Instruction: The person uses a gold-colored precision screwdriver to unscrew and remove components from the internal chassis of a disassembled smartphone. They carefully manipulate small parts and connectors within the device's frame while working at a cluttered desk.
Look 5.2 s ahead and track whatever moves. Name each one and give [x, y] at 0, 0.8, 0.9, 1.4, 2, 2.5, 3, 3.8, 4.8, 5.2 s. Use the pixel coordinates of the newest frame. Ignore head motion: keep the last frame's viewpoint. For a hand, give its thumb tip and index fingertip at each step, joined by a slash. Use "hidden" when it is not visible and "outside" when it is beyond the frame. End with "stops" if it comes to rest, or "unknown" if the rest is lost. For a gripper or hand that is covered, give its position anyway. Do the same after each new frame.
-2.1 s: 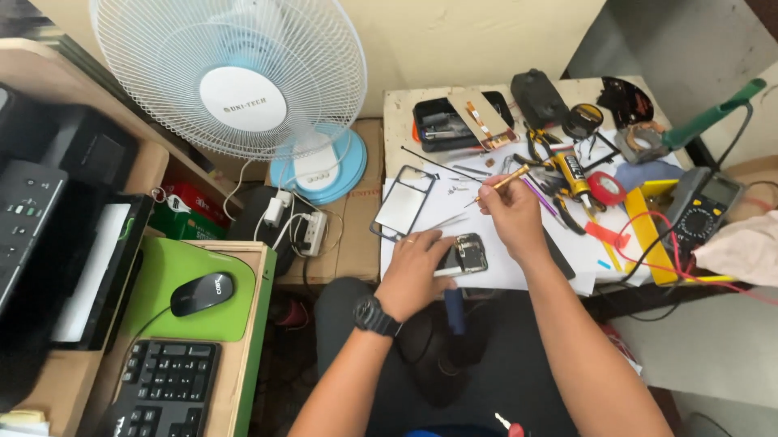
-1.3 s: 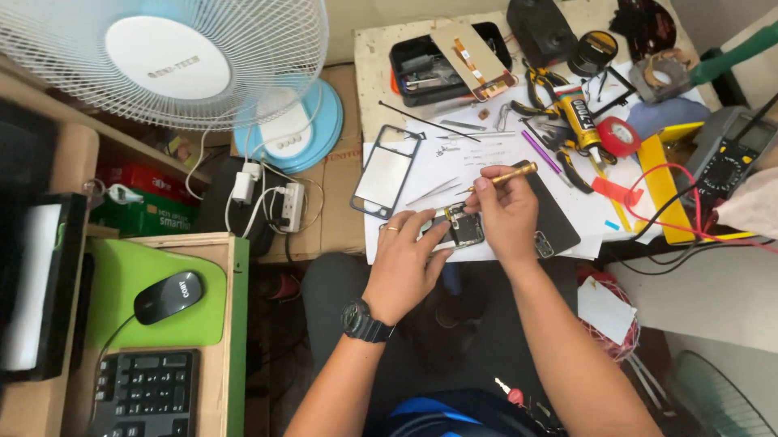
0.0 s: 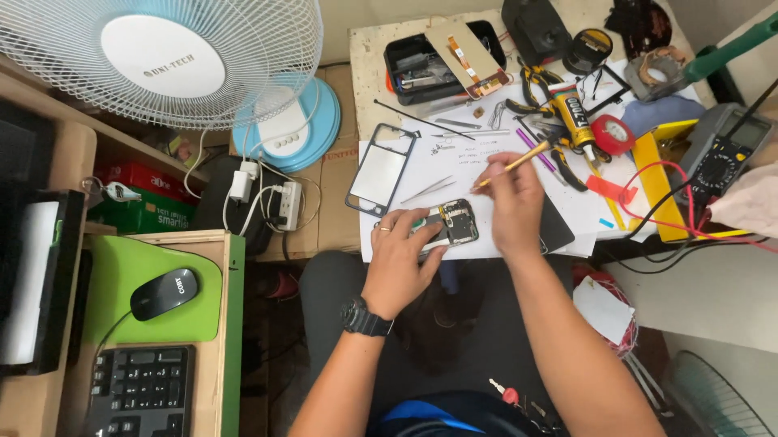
gold precision screwdriver: [513, 165] [476, 126] [474, 129] [466, 139] [477, 149] [464, 163] [491, 152] [552, 153] [450, 158] [451, 160]
silver metal tweezers: [428, 189] [428, 189] [428, 189] [428, 189] [428, 189] [428, 189] [433, 185] [497, 150] stops
left hand: [442, 247]/[440, 228] [441, 249]/[439, 229] [440, 249]/[439, 229] [440, 248]/[439, 229] [442, 247]/[439, 227] [441, 246]/[435, 228] [417, 200]/[414, 192] [479, 161]/[475, 161] [438, 253]/[430, 238] [440, 257]/[431, 237]
right hand: [495, 164]/[492, 161] [454, 142]/[457, 127] [450, 145]/[451, 134] [449, 151]/[448, 142] [450, 164]/[451, 155] [446, 170]/[443, 162] [467, 165]/[467, 155] [525, 155]/[528, 148] [440, 172]/[435, 165] [440, 174]/[435, 167]

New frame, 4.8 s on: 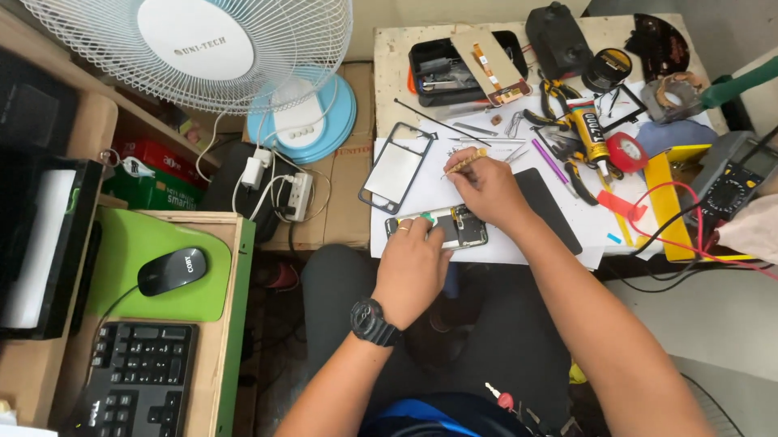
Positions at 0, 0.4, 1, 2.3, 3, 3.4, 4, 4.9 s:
gold precision screwdriver: [466, 161] [466, 163] [479, 152] [431, 171] [463, 155] [455, 166] [436, 206] [421, 256]
left hand: [446, 253]/[439, 238] [448, 257]/[440, 237] [432, 213]/[434, 207] [436, 245]/[438, 235] [435, 198]/[437, 192] [436, 193]/[437, 189] [392, 227]/[397, 230] [386, 256]/[392, 271]
right hand: [454, 174]/[450, 167] [454, 176]/[450, 168] [473, 171]/[462, 169] [445, 177]/[447, 173] [458, 176]/[458, 172] [450, 186]/[450, 180] [416, 222]/[416, 220] [390, 263]/[397, 257]

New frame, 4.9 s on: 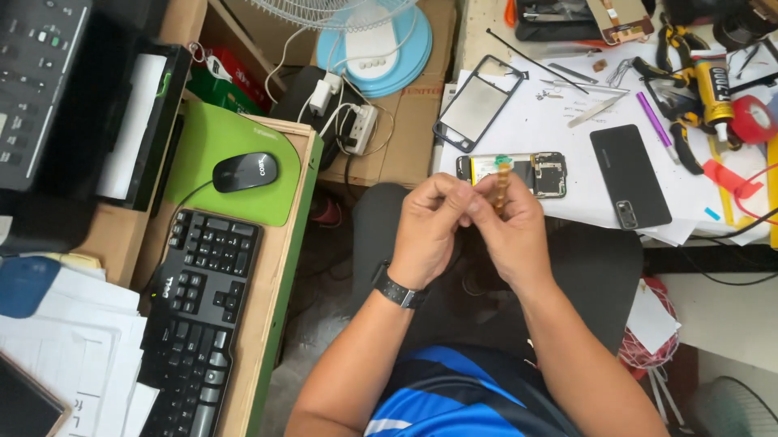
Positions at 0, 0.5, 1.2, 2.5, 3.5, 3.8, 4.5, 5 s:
gold precision screwdriver: [501, 191] [527, 178] [522, 187] [500, 205] [517, 209] [575, 144] [518, 120] [566, 130]
left hand: [466, 183]/[469, 200] [484, 194]/[493, 181] [482, 194]/[495, 200] [425, 201]/[453, 204] [481, 200]/[489, 216] [496, 194]/[469, 201] [524, 194]/[525, 172] [523, 193]/[525, 170]
right hand: [467, 193]/[474, 189] [495, 184]/[499, 181] [483, 206]/[492, 195] [464, 210]/[467, 203] [472, 235]/[477, 204] [549, 141]/[547, 130] [533, 122]/[529, 121] [565, 137]/[558, 146]

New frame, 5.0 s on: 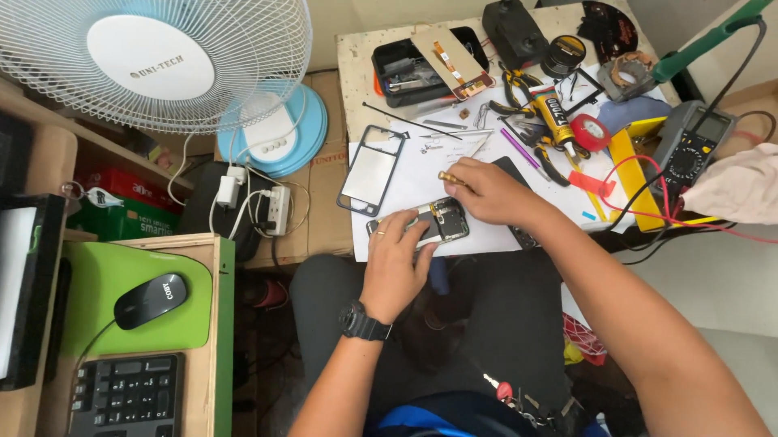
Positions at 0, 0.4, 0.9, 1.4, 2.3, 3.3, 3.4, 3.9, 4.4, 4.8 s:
gold precision screwdriver: [452, 178] [458, 174] [434, 190] [427, 200] [432, 200] [427, 207] [427, 207] [439, 186] [442, 183] [449, 183]
right hand: [453, 185]/[451, 193] [463, 181]/[463, 187] [442, 196]/[440, 199] [437, 197]/[437, 202] [444, 201]/[445, 205] [439, 203]/[440, 199] [439, 201]/[440, 199] [444, 193]/[450, 198] [448, 189]/[453, 197] [455, 187]/[461, 197]

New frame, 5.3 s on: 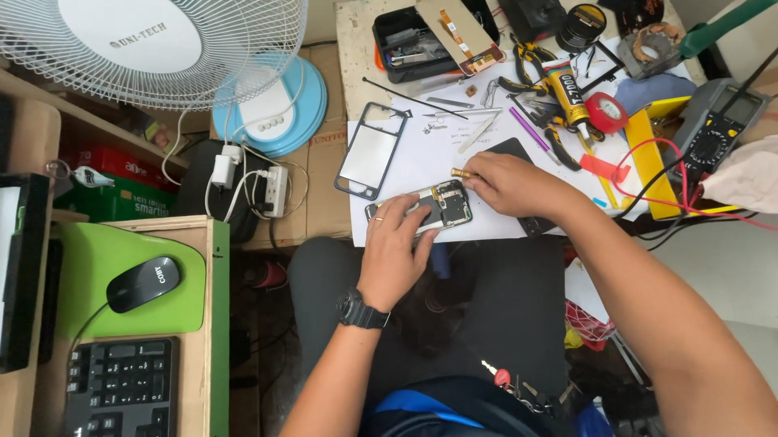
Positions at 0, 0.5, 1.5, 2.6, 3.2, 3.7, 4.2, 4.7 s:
gold precision screwdriver: [464, 174] [452, 186] [477, 166] [473, 176] stops
dark phone midframe with pale panel: [371, 151] [371, 151] [371, 151] [407, 159] [422, 213] stops
left hand: [433, 230]/[428, 207] [434, 229]/[428, 207] [436, 226]/[428, 203] [387, 200]/[381, 148] [398, 245]/[408, 194] [397, 245]/[408, 198] [396, 245]/[407, 200] [418, 238]/[423, 201]
right hand: [469, 178]/[475, 188] [468, 191]/[474, 193] [483, 176]/[480, 172] [474, 188]/[474, 185] stops

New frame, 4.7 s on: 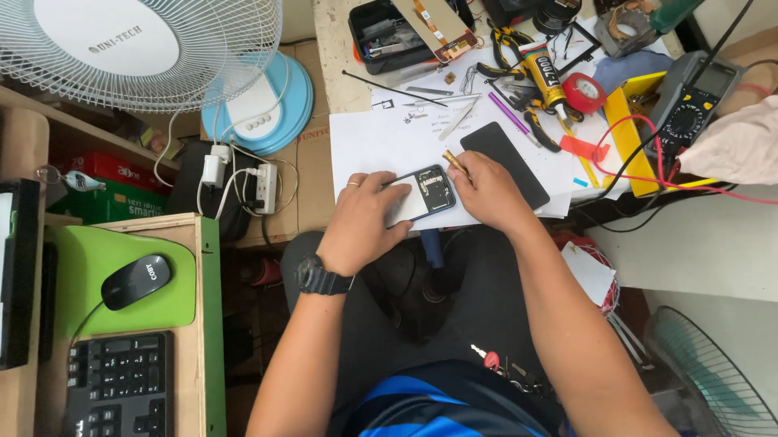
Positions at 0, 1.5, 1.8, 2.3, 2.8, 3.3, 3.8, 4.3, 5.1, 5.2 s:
gold precision screwdriver: [455, 161] [459, 170] [457, 172] [453, 176] [453, 177] [458, 189] [456, 190] stops
right hand: [457, 171]/[454, 172] [456, 176]/[458, 184] [455, 178]/[459, 186] [454, 183]/[459, 190] [454, 185]/[458, 192] [461, 197]/[465, 204] stops

